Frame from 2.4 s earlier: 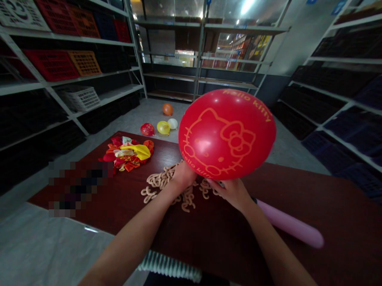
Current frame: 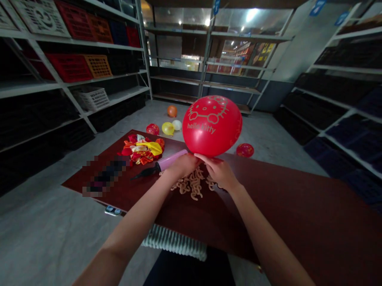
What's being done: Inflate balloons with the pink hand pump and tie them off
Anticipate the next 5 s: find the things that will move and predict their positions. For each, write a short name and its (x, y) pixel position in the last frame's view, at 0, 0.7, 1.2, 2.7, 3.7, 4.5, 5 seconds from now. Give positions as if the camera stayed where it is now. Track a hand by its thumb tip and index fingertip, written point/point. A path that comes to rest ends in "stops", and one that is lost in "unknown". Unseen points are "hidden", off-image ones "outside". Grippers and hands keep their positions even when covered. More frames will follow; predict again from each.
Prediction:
red Hello Kitty balloon: (212, 126) (250, 129) (231, 141) (241, 134) (225, 141) stops
short tan string: hidden hidden hidden (206, 163) (228, 158) (222, 168) (224, 160)
left hand: (200, 160)/(200, 163) (217, 170)/(208, 174) (218, 170)/(211, 169) (205, 147)/(205, 151) (225, 171)/(229, 162) (221, 169)/(227, 167) (218, 157)/(218, 155)
right hand: (208, 164)/(196, 154) (221, 171)/(209, 163) (222, 168)/(217, 163) (232, 159)/(230, 158) (223, 166)/(221, 164) (223, 169)/(216, 161) (233, 164)/(228, 162)

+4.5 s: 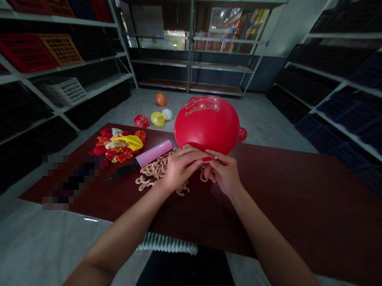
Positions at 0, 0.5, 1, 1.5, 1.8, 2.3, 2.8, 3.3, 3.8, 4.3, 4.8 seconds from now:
red Hello Kitty balloon: (207, 126) (210, 126) (224, 131) (211, 124) (199, 112) (211, 122) (209, 125) (212, 124) (219, 126) (209, 126) (210, 124)
short tan string: (207, 160) (209, 150) (201, 150) (213, 151) (211, 153) (207, 155) (204, 154) (200, 153) (206, 158) (203, 156) (199, 146)
left hand: (205, 161)/(212, 158) (201, 146)/(201, 144) (206, 150)/(205, 148) (203, 149)/(204, 150) (216, 172)/(223, 169) (199, 153)/(203, 150) (198, 149)/(197, 149) (200, 149)/(199, 150) (208, 155)/(205, 156) (204, 152)/(200, 151) (201, 149)/(204, 151)
right hand: (207, 161)/(201, 151) (219, 154)/(214, 152) (191, 166)/(191, 163) (221, 148)/(222, 158) (219, 148)/(220, 156) (212, 151)/(211, 164) (207, 157)/(205, 160) (208, 157)/(203, 158) (203, 162)/(201, 163) (201, 161)/(200, 160) (206, 154)/(203, 156)

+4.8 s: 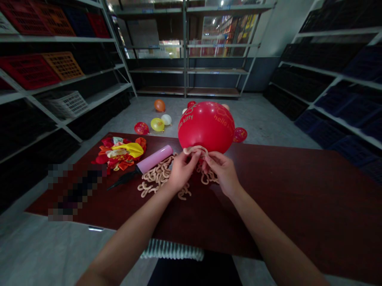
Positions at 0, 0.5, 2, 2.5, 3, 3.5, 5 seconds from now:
red Hello Kitty balloon: (206, 127) (204, 127) (202, 127) (207, 127) (197, 130) (199, 131) outside
short tan string: (197, 149) (210, 156) (203, 157) (200, 157) (209, 155) (209, 157) hidden
left hand: (199, 152)/(203, 154) (204, 161)/(209, 153) (200, 159)/(201, 157) (199, 157)/(196, 156) (210, 163)/(206, 170) (212, 167)/(203, 175) (216, 71)/(217, 63)
right hand: (204, 157)/(202, 159) (206, 155)/(205, 157) (205, 157)/(202, 159) (208, 154)/(206, 157) (213, 151)/(211, 153) (214, 151)/(213, 154) (229, 145)/(218, 151)

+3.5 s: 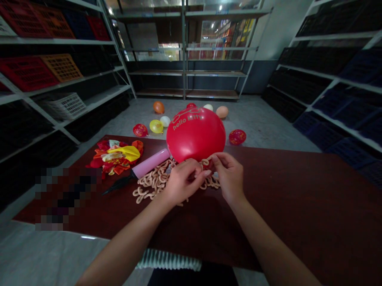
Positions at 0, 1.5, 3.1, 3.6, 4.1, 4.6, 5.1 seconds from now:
red Hello Kitty balloon: (196, 135) outside (200, 130) stops
pink hand pump: (147, 164) (147, 164) (140, 164) (209, 161) (210, 170) (220, 163) (210, 177)
red balloon with yellow pattern: hidden hidden (93, 158) (155, 153) (177, 156) (201, 160) (163, 144)
left hand: (209, 172)/(200, 181) (214, 74)/(214, 66) (87, 159)/(93, 158) (157, 155)/(153, 146) unknown
right hand: (211, 155)/(211, 158) (227, 149)/(216, 155) (149, 166)/(142, 154) (213, 148)/(204, 152) (213, 155)/(198, 161) (225, 150)/(208, 152) (210, 159)/(194, 164)

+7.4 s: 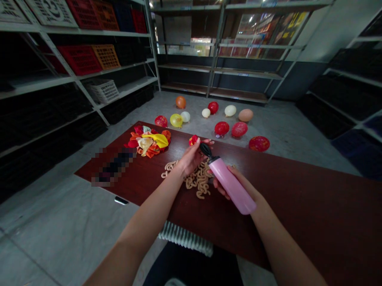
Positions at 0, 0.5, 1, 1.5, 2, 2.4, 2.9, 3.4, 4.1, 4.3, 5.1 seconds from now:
pink hand pump: (230, 184) (225, 188) (198, 188) (219, 194) (233, 190) (237, 190) (214, 196) (214, 196) (222, 195) (223, 193) (215, 193)
red balloon with yellow pattern: (193, 141) (186, 144) (151, 166) (84, 152) (110, 131) (188, 154) (146, 186) (102, 189) (135, 193) (151, 183) (119, 176)
left hand: (201, 139)/(208, 141) (191, 134)/(204, 139) (168, 154)/(170, 153) (136, 141)/(143, 141) (173, 118)/(188, 167) (222, 152)/(227, 180) (172, 169)/(180, 190) (143, 167)/(146, 191) (163, 173)/(172, 196) (177, 170)/(183, 191) (150, 158)/(155, 183)
right hand: (226, 167)/(209, 173) (222, 176)/(211, 181) (202, 202)/(201, 181) (221, 204)/(223, 187) (229, 200)/(238, 186) (231, 198)/(240, 185) (222, 203)/(223, 190) (218, 204)/(221, 190) (227, 200)/(229, 188) (228, 199)/(231, 189) (221, 200)/(224, 188)

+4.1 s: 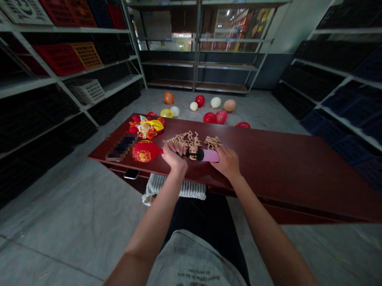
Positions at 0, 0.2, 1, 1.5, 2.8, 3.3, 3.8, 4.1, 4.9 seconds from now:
pink hand pump: (209, 156) (210, 154) (204, 155) (209, 154) (206, 153) (210, 148) (213, 146) (205, 149) (208, 148)
red balloon with yellow pattern: (146, 151) (156, 146) (134, 138) (108, 117) (127, 134) (123, 105) (168, 117) (151, 126) (116, 107)
left hand: (164, 137)/(172, 152) (174, 137)/(180, 149) (154, 127)/(159, 143) (132, 104)/(147, 127) (146, 122)/(153, 133) (139, 92)/(154, 111) (186, 109)/(193, 125) (171, 121)/(176, 132) (132, 94)/(149, 113)
right hand: (213, 158)/(213, 150) (214, 158)/(215, 150) (208, 159)/(210, 150) (211, 157)/(214, 149) (211, 158)/(213, 148) (209, 155)/(214, 143) (211, 153)/(217, 142) (207, 156)/(211, 145) (208, 156)/(213, 142)

